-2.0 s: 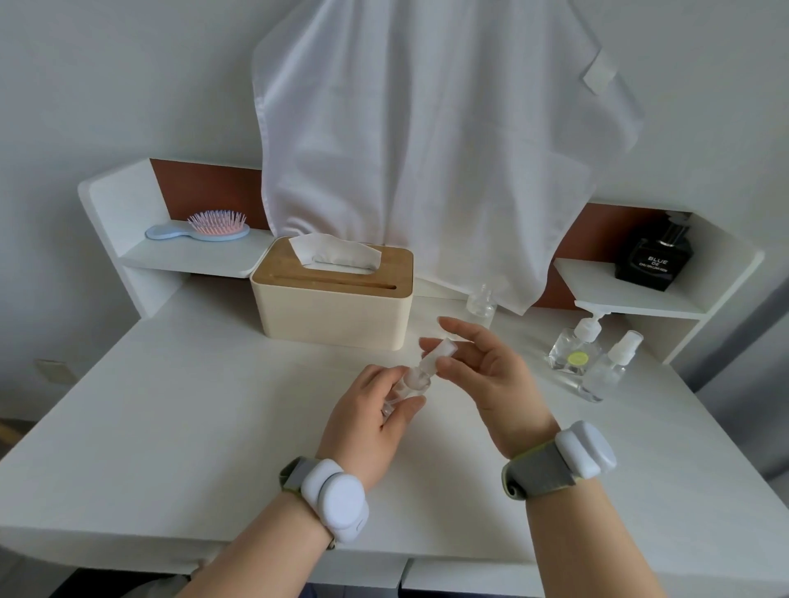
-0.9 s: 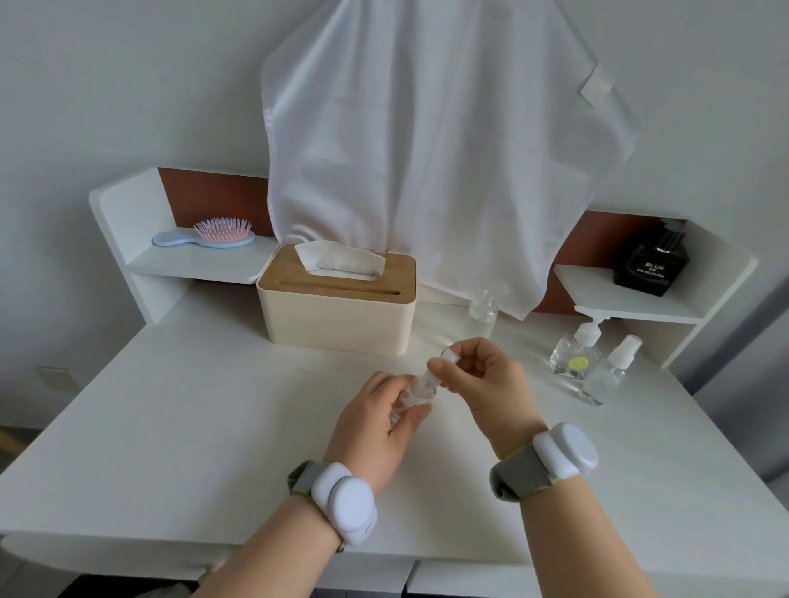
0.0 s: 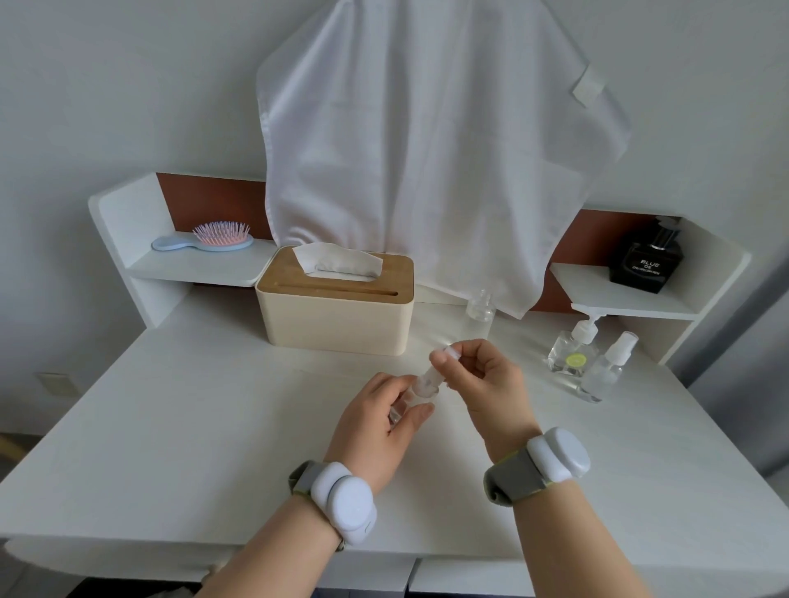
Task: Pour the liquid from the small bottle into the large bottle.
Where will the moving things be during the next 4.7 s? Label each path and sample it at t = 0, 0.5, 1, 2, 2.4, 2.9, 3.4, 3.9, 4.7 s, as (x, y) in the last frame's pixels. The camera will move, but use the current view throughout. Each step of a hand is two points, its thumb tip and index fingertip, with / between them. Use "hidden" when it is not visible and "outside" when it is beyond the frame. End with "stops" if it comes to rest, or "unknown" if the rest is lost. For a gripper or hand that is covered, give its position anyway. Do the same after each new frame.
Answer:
small clear spray bottle: (415, 393) (416, 394) (405, 390) (640, 393) (639, 406) (635, 405) stops
small bottle's white spray top: (444, 360) (441, 362) (433, 354) (662, 358) (656, 373) (653, 376) stops
large clear spray bottle: (480, 314) (480, 314) (480, 314) (480, 314) (480, 314) (480, 314) (480, 314) (471, 327) (448, 356)
white spray pump with dip tube: hidden hidden hidden (400, 391) (400, 391) (400, 391) (400, 391) (404, 389) (336, 236)
left hand: (427, 403)/(425, 388) (427, 401)/(425, 387) (421, 398)/(414, 381) (425, 419)/(415, 383) (420, 422)/(411, 382) (399, 418)/(403, 376) (381, 395)/(400, 370) (392, 386)/(411, 370) (336, 234)/(333, 212)
right hand: (433, 353)/(441, 357) (436, 367)/(438, 351) (419, 356)/(431, 352) (644, 351)/(656, 349) (637, 374)/(647, 367) (613, 338)/(639, 308) (471, 341)/(508, 296) (458, 337)/(472, 326) (436, 373)/(444, 340)

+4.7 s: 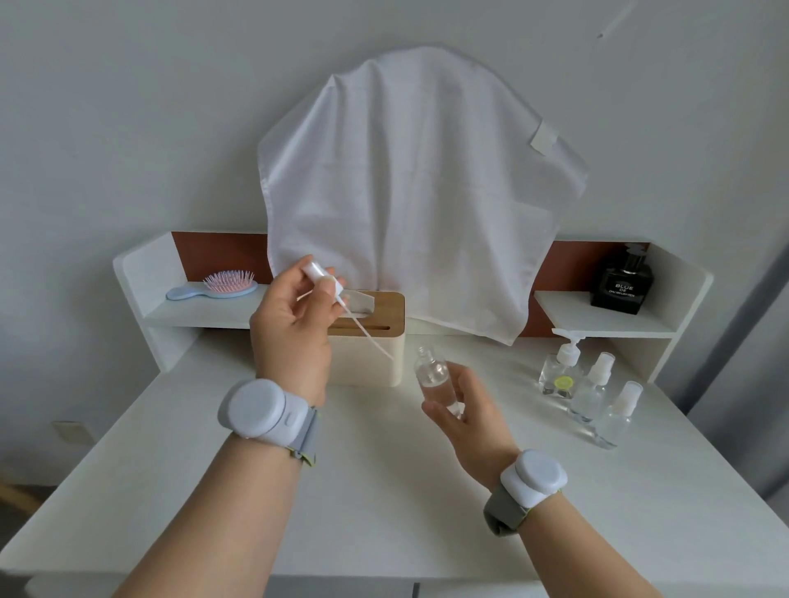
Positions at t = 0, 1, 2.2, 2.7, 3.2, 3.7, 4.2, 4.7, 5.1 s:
large clear spray bottle: (436, 383) (412, 396) (413, 408) (412, 402) (415, 406) stops
white spray pump with dip tube: (327, 281) (369, 332) (388, 358) (391, 352) (396, 350) (395, 353) stops
small clear plastic cap: (314, 270) (360, 323) (384, 352) (388, 346) (393, 343) (391, 346) stops
left hand: (326, 279)/(322, 261) (374, 333)/(372, 315) (409, 357)/(383, 330) (406, 356)/(378, 335) (404, 356)/(390, 339) (403, 358)/(403, 345) (411, 357)/(395, 345) (402, 360)/(399, 340) (410, 359)/(392, 343)
right hand: (427, 400)/(432, 369) (401, 414)/(409, 378) (396, 419)/(405, 383) stops

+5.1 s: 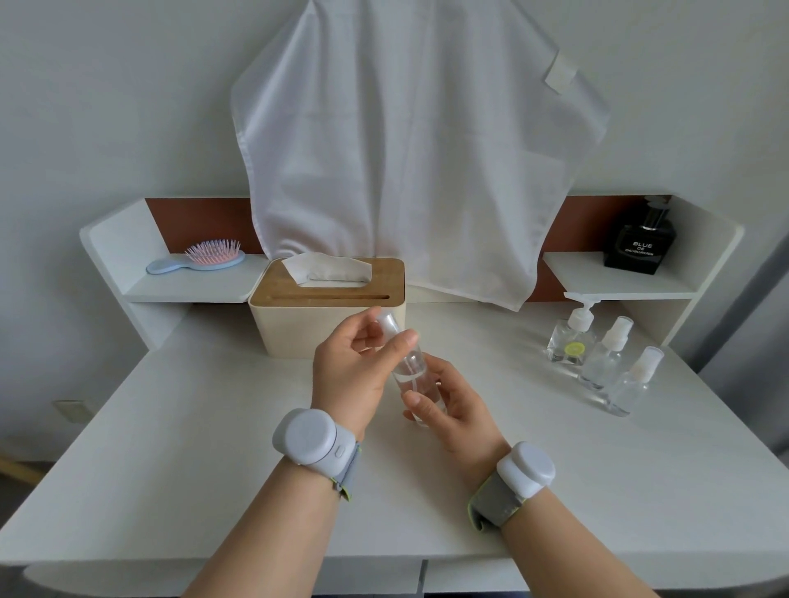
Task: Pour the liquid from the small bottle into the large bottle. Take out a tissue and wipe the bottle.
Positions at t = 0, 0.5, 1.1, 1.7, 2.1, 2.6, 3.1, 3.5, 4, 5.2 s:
large clear spray bottle: (418, 382) (418, 381) (417, 382) (421, 374) (420, 378) (428, 377) (427, 383) (423, 389) (448, 379) (548, 349)
white spray pump with dip tube: (391, 325) (394, 325) (390, 326) (391, 323) (386, 328) (397, 328) (397, 332) (389, 338) (433, 320) (560, 308)
small clear plastic cap: (387, 319) (389, 319) (386, 321) (386, 316) (380, 322) (394, 323) (393, 327) (386, 334) (431, 311) (564, 299)
left hand: (412, 330)/(392, 313) (400, 332)/(399, 306) (407, 329)/(386, 305) (407, 325)/(404, 312) (401, 326)/(403, 324) (421, 323)/(412, 351) (416, 328)/(423, 342) (408, 333)/(418, 346) (401, 338)/(412, 340) (426, 392)/(435, 379)
right hand: (405, 395)/(404, 359) (407, 394)/(407, 359) (405, 395)/(405, 359) (414, 387)/(413, 353) (406, 397)/(411, 363) (410, 394)/(421, 371) (420, 388)/(427, 390) (416, 397)/(422, 393) (443, 369)/(431, 371) (528, 348)/(557, 324)

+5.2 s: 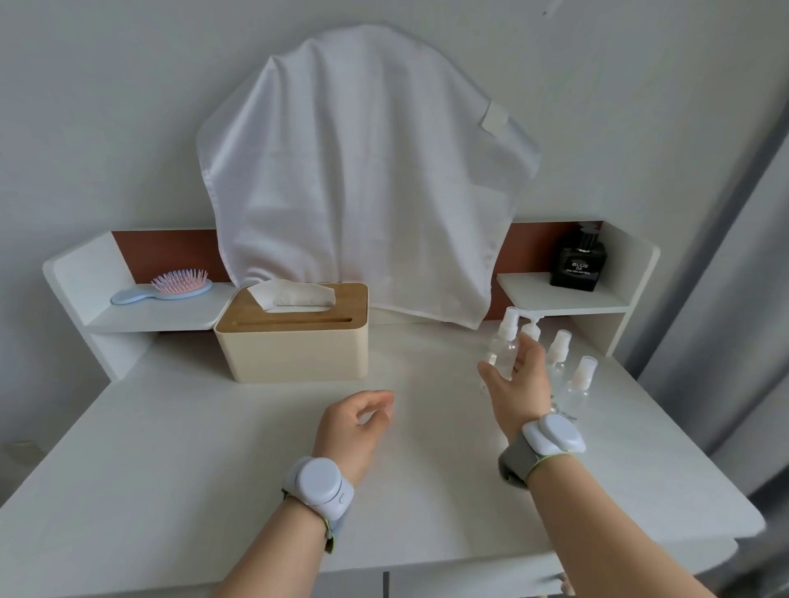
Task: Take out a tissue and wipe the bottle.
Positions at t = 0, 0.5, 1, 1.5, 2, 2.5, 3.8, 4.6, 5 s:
white paper tissue: (292, 295) (292, 295) (292, 295) (280, 294) (279, 276) (268, 240) (334, 352) (331, 418) (339, 407)
left hand: (388, 409)/(395, 395) (353, 375)/(356, 359) (271, 334)/(278, 315) (282, 349)/(281, 319) (275, 348)/(280, 317) (273, 347)/(279, 314) (310, 358)/(316, 363) (322, 369)/(339, 379) (276, 344)/(333, 364)
right hand: (482, 363)/(507, 339) (439, 313)/(476, 263) (324, 313)/(316, 290) (297, 302)/(293, 293) (300, 254)/(278, 250) (318, 223)/(297, 206) (381, 309)/(363, 293) (359, 388)/(354, 380) (364, 384)/(370, 393)

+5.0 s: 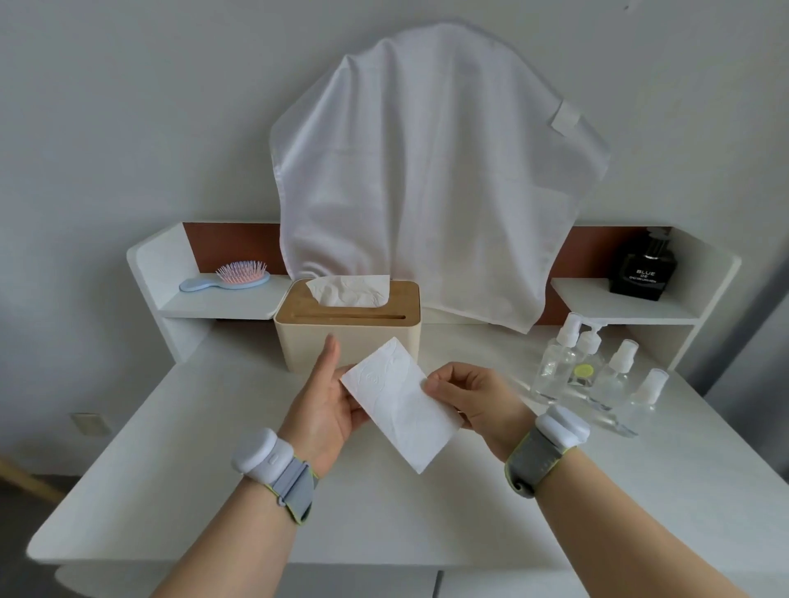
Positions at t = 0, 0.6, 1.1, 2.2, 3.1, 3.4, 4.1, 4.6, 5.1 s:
large clear spray bottle: (554, 369) (554, 369) (558, 362) (482, 410) (462, 435) (474, 437) stops
white spray pump with dip tube: (570, 330) (570, 330) (569, 328) (464, 348) (442, 389) (454, 386) (459, 374) (466, 371) (467, 373)
small clear plastic cap: (573, 322) (573, 322) (572, 320) (460, 337) (435, 381) (375, 313) hidden hidden hidden
white paper tissue: (402, 403) (413, 421) (414, 438) stops
left hand: (340, 337)/(389, 360) (398, 407)/(406, 398) (393, 424)/(363, 373) (433, 319)/(443, 327) (435, 362)/(439, 373) (370, 308)/(375, 327) (348, 393)/(340, 381) (349, 397)/(338, 377) (376, 412)/(361, 416)
right hand: (421, 382)/(427, 392) (542, 356)/(542, 344) (548, 360)/(587, 331) (468, 376)/(458, 364) (444, 384)/(439, 412) (460, 392)/(453, 417) (470, 398)/(439, 396) (471, 387)/(442, 388) (473, 389)/(442, 389)

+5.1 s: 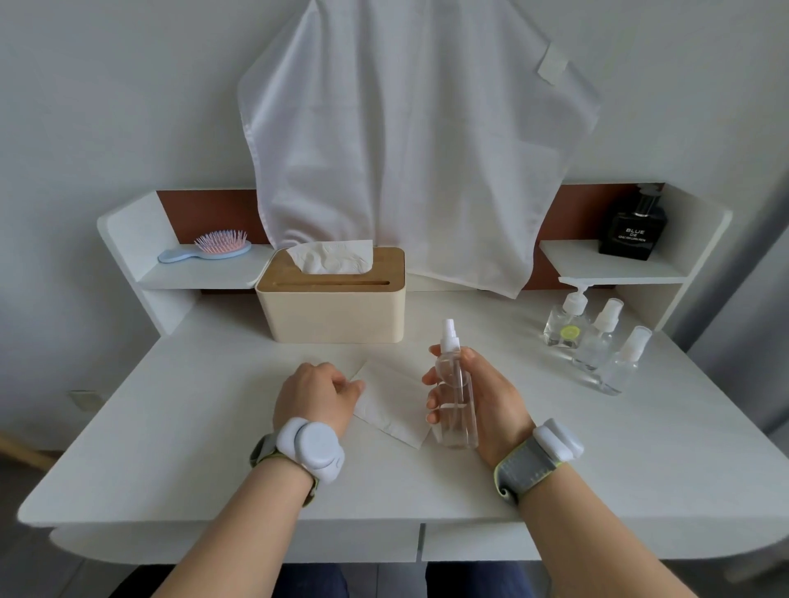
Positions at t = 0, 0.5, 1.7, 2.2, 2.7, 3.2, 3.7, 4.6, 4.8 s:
large clear spray bottle: (455, 401) (454, 402) (405, 366) (412, 358) (413, 361) (409, 363) (410, 365) (423, 373) (423, 357)
white spray pump with dip tube: (450, 335) (446, 338) (392, 340) (402, 334) (403, 339) (399, 339) (400, 341) (407, 337) (406, 315)
white paper tissue: (392, 402) (400, 385) (368, 342) (370, 347) (370, 348) (369, 350) (371, 352) (366, 402) (365, 407)
left hand: (361, 377)/(347, 382) (385, 371)/(373, 370) (354, 342)/(382, 328) (356, 343)/(382, 329) (352, 343)/(380, 328) (348, 344)/(375, 331) (349, 344)/(375, 334) (338, 383)/(330, 378) (315, 372)/(303, 362)
right hand: (456, 351)/(425, 353) (453, 354)/(426, 356) (383, 371)/(379, 332) (393, 367)/(394, 312) (393, 367)/(390, 332) (390, 371)/(391, 318) (390, 372)/(391, 323) (396, 371)/(404, 330) (399, 347)/(401, 306)

